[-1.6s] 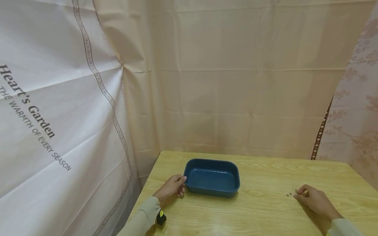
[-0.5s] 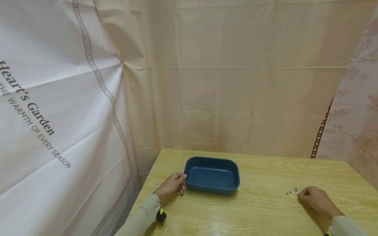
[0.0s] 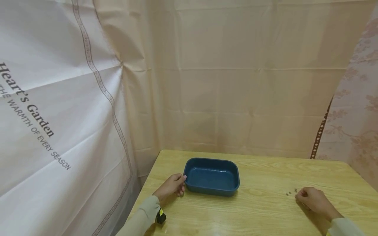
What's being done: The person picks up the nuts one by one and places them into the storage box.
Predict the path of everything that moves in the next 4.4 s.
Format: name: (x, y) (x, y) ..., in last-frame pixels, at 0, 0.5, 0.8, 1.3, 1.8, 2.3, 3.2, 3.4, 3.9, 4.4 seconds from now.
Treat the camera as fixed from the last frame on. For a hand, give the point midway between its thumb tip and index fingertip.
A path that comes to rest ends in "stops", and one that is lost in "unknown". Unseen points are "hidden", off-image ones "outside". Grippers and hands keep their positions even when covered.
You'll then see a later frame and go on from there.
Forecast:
small metal nut: (296, 197) (296, 196) (294, 194) (293, 192) (288, 189) (284, 187) (276, 183) (275, 183) (270, 182) (266, 180)
right hand: (297, 197) (297, 196) (295, 194) (293, 191) (289, 189) (285, 188) (277, 185) (276, 184) (271, 182) (266, 181)

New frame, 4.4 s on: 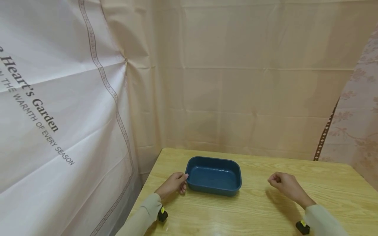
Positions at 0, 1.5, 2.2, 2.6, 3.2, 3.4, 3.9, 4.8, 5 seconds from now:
small metal nut: (268, 180) (252, 176) (245, 175) (242, 176) (234, 176) (231, 176) (225, 177) (216, 181) (215, 181)
right hand: (269, 181) (253, 177) (246, 176) (242, 176) (235, 177) (232, 178) (227, 178) (216, 182) (215, 183)

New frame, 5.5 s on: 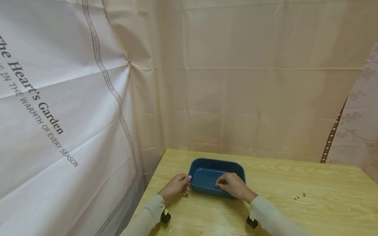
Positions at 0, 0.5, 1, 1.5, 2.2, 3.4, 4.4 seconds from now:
right hand: (216, 186) (216, 186) (223, 184) (232, 179) (251, 178) (294, 186) (305, 197)

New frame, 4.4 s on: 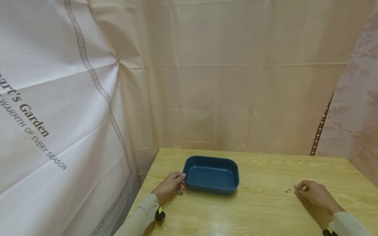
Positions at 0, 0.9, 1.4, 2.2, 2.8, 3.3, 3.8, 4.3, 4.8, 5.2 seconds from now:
small metal nut: (289, 189) (289, 189) (289, 190) (291, 192) (291, 192) (288, 188) (283, 185) (279, 183) (273, 181) (268, 178)
right hand: (295, 190) (288, 190) (289, 191) (293, 192) (293, 192) (290, 189) (285, 186) (280, 184) (274, 181) (269, 179)

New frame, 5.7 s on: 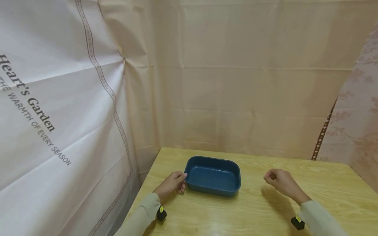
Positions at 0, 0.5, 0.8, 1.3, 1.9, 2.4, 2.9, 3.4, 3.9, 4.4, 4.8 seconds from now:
small metal nut: (264, 178) (259, 176) (257, 176) (252, 174) (247, 174) (243, 174) (237, 174) (232, 174) (228, 175) (225, 176) (225, 176)
right hand: (265, 179) (260, 178) (258, 177) (253, 177) (248, 176) (245, 175) (239, 175) (233, 175) (229, 176) stops

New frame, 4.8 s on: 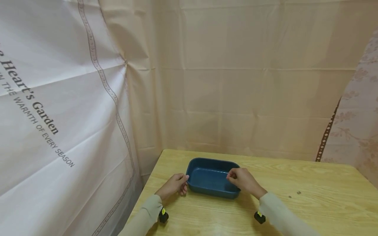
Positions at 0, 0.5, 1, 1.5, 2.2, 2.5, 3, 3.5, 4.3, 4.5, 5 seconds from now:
small metal nut: (227, 178) (225, 179) (224, 179) (225, 183) (228, 187) stops
right hand: (228, 179) (227, 180) (225, 180) (225, 180) (228, 177) (235, 177) (249, 178) (262, 183) (286, 186) (292, 187) (298, 187)

